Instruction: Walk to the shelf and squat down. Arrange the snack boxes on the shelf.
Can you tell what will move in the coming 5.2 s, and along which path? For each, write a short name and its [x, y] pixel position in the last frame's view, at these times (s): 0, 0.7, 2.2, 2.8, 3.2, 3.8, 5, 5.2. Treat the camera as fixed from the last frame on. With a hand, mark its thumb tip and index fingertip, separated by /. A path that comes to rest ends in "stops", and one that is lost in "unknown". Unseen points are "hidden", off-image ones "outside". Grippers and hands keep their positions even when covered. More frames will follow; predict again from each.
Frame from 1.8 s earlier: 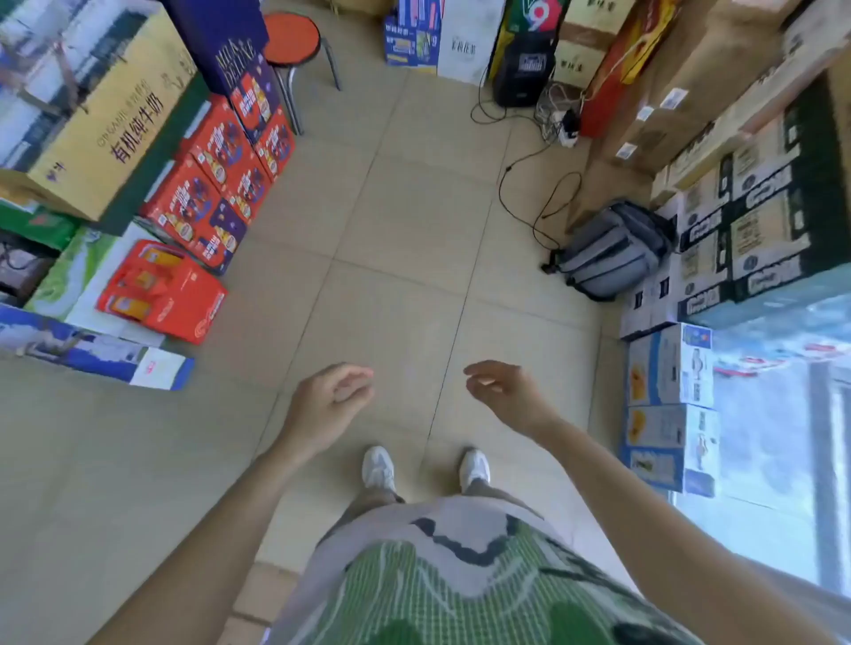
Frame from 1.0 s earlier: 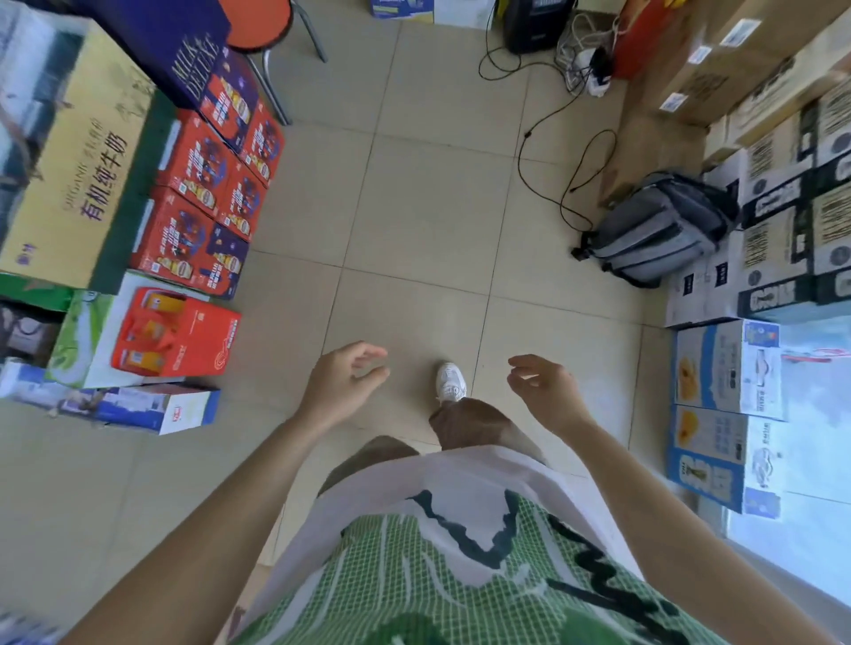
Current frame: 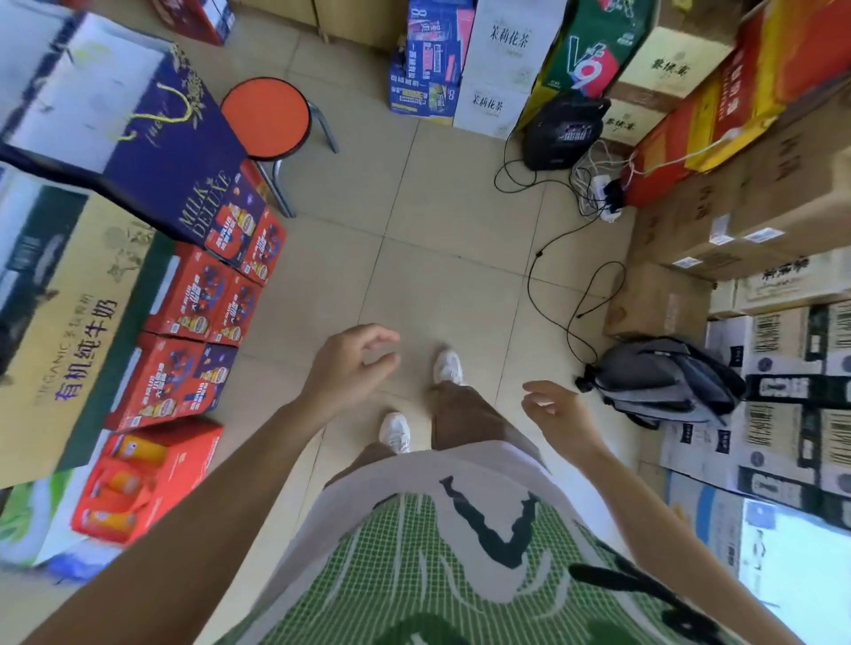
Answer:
left hand: [394, 359]/[398, 344] [371, 163]/[371, 161] outside outside outside outside outside outside
right hand: [527, 405]/[521, 392] [482, 113]/[474, 108] outside outside outside outside outside outside

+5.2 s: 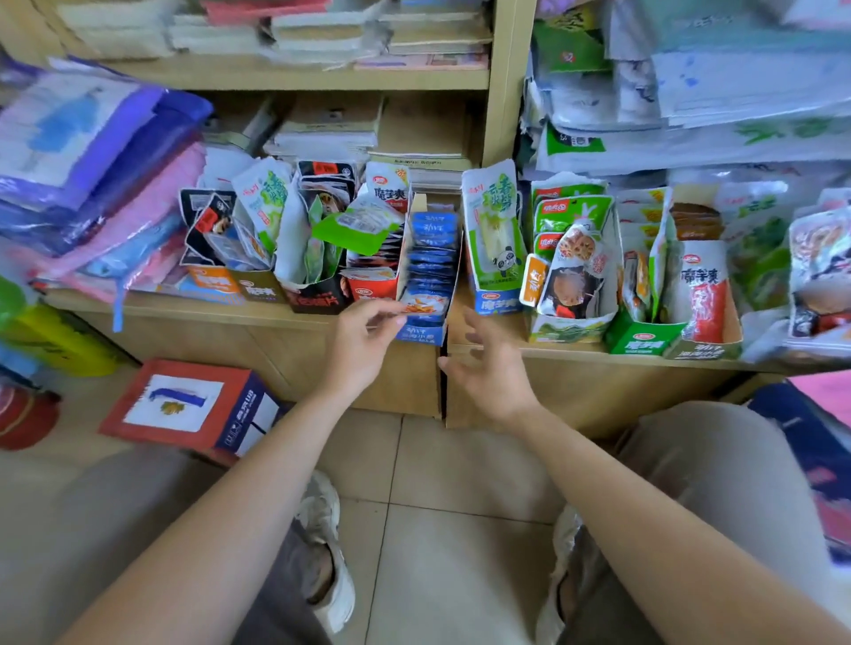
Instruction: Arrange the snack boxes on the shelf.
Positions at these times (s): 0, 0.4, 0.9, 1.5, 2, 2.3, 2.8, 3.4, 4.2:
blue and orange snack box: [429, 277] [436, 277] [441, 276] [463, 292] [641, 331] [812, 364] [823, 354] [692, 322] [634, 285]
green snack box: [644, 282] [644, 282] [644, 282] [644, 282] [644, 282] [644, 282] [631, 271] [549, 281] [544, 286]
pale green lotus root snack box: [569, 266] [569, 266] [569, 266] [569, 266] [569, 266] [569, 266] [557, 249] [481, 254] [478, 261]
left hand: [400, 320]/[407, 310] [413, 305]/[411, 303] [419, 313]/[420, 306] [447, 326]/[449, 312] [549, 331]/[564, 329] [633, 360]/[639, 329] [631, 332]/[619, 318] [537, 338]/[534, 325] [535, 336]/[532, 323]
right hand: [441, 361]/[463, 307] [402, 340]/[461, 299] [420, 330]/[466, 298] [462, 349]/[509, 313] [680, 415]/[765, 379] [832, 428]/outside [824, 405]/outside [703, 381]/[778, 362] [617, 390]/[666, 382]

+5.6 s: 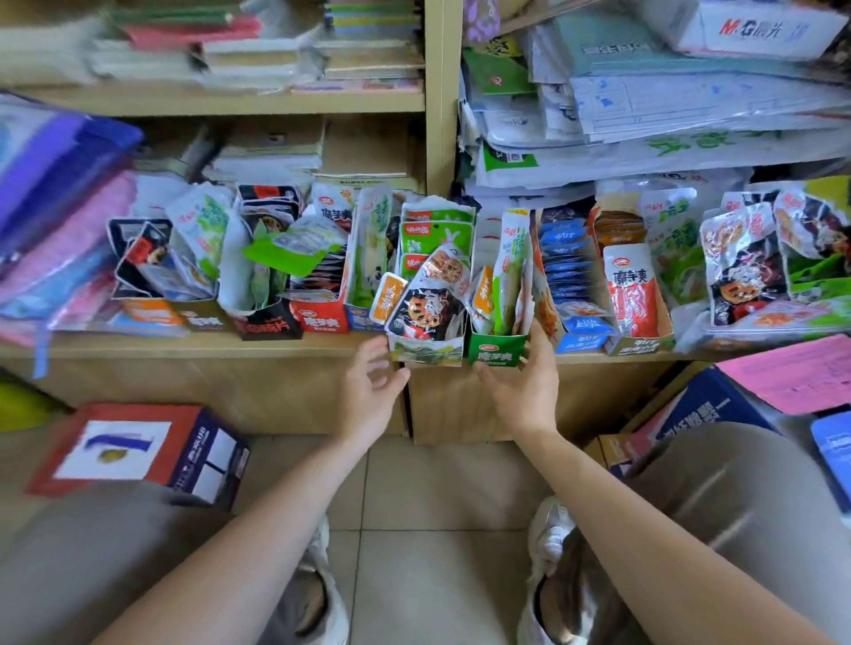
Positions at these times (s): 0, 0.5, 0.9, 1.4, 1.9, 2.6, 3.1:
green snack box: [503, 295] [511, 293] [521, 297] [528, 261] [417, 290] [387, 300] [386, 339]
black snack box: [261, 269] [261, 269] [261, 269] [261, 269] [261, 269] [248, 286] [221, 286]
pale green lotus root snack box: [431, 286] [423, 273] [428, 271] [439, 253] stops
left hand: [405, 372]/[386, 341] [409, 353]/[396, 337] [421, 343]/[406, 322] [434, 351]/[435, 325] [298, 320]/[200, 324] [301, 339]/[211, 334] [248, 334]/[194, 328]
right hand: [474, 365]/[521, 318] [491, 354]/[541, 332] [508, 353]/[546, 338] [525, 335]/[569, 309] [444, 360]/[482, 318] [425, 377]/[456, 336] [431, 412]/[458, 368]

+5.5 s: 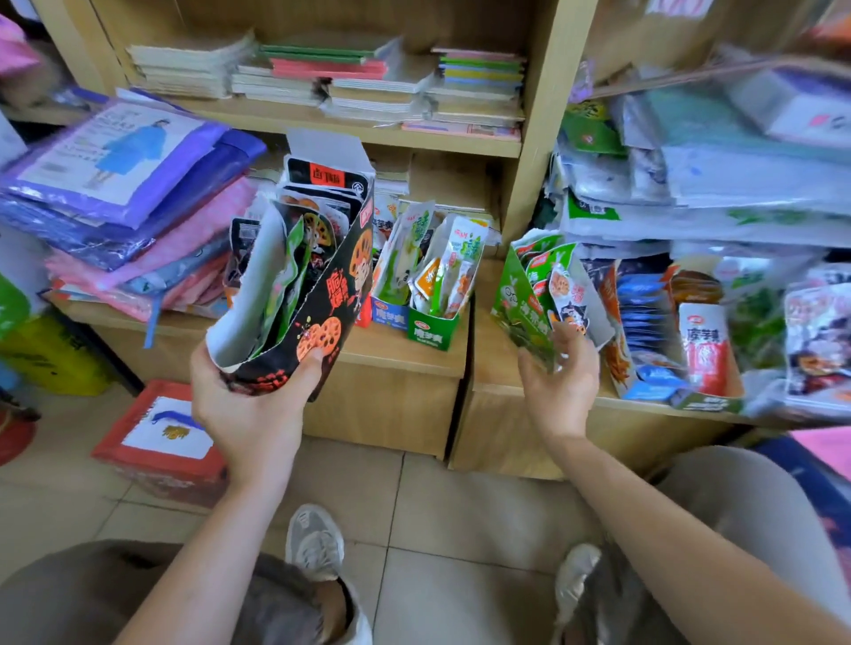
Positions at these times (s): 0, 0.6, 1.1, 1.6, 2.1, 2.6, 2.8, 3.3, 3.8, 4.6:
black snack box: hidden hidden hidden [536, 274] [588, 344] [591, 354] [604, 347] [579, 315] stops
pale green lotus root snack box: [552, 295] [537, 291] [515, 291] [516, 291] [517, 290] [517, 290] [517, 290] [512, 289] [515, 285] [509, 296]
right hand: [523, 352]/[552, 331] [526, 381]/[532, 346] [524, 339]/[532, 316] [594, 345]/[616, 297] [606, 384]/[613, 346] [592, 431]/[607, 372] [586, 420]/[617, 374] [584, 374]/[614, 335] [658, 380]/[732, 376] [561, 384]/[567, 366]

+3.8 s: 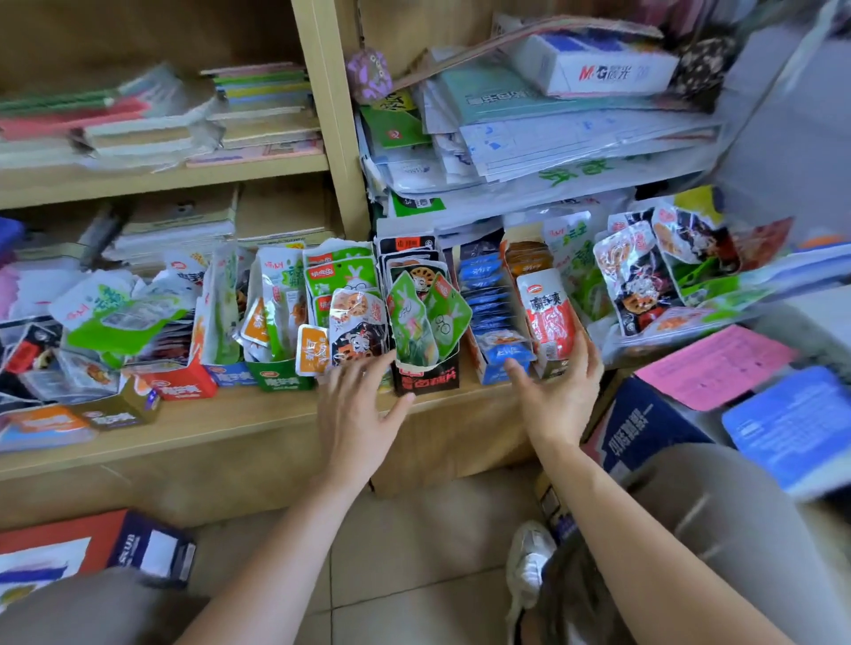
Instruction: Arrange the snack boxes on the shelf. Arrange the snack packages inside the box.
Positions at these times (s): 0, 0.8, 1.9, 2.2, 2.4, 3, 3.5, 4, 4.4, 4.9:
green panda snack packet: [126, 323] [126, 323] [126, 323] [126, 323] [126, 323] [126, 323] [126, 323] [126, 323] [126, 323] [124, 306]
left hand: [406, 392]/[389, 356] [343, 431]/[347, 406] [130, 454]/[118, 410] [113, 460]/[88, 400] [109, 459]/[97, 408] [80, 469]/[77, 402] [94, 446]/[66, 409] [109, 443]/[81, 408] [64, 417]/[33, 403] [40, 314]/[50, 304]
right hand: [510, 362]/[573, 336] [407, 404]/[407, 383] [228, 447]/[203, 385] [225, 433]/[218, 387] [180, 422]/[153, 368] [191, 413]/[172, 374] [174, 384]/[172, 353] [183, 387]/[176, 378] [176, 387]/[179, 372] [152, 345]/[150, 281]

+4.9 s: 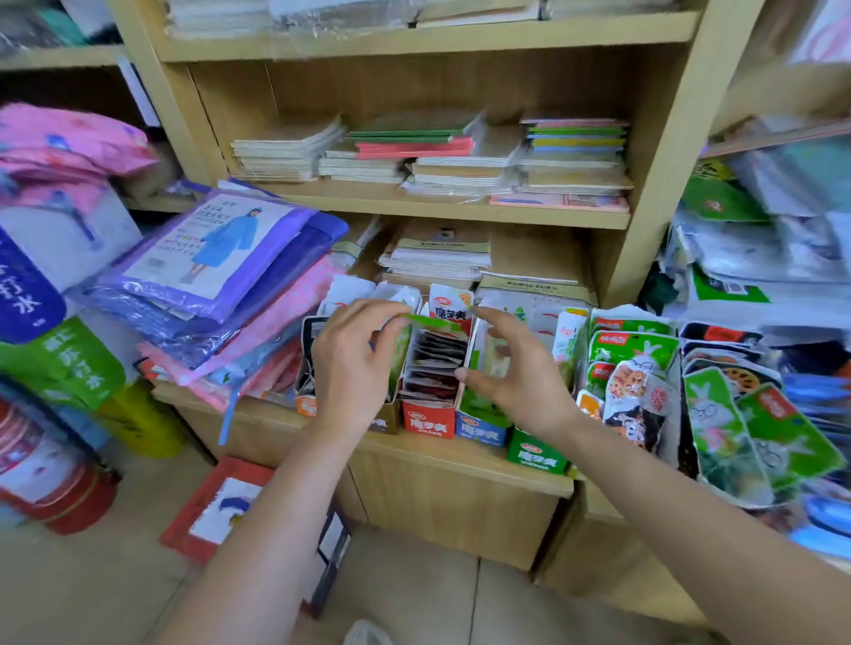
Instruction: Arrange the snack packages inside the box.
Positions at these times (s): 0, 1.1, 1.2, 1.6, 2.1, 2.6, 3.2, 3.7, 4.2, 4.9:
green panda snack packet: [432, 323] [663, 373] [666, 373] [642, 375] [675, 380] [778, 416] outside outside outside hidden
white and green panda snack packet: [512, 332] [504, 332] [500, 345] [506, 340] [556, 352] [595, 360] outside outside outside hidden
left hand: [395, 319]/[402, 311] [531, 351]/[506, 327] [513, 342]/[509, 336] [507, 331]/[513, 331] [557, 384]/[529, 331] [616, 368]/[588, 342] outside outside outside outside
right hand: [457, 371]/[470, 309] [653, 377]/[655, 349] [655, 378]/[659, 349] [630, 371]/[648, 344] [665, 379]/[674, 358] [744, 408]/[739, 388] outside outside outside outside

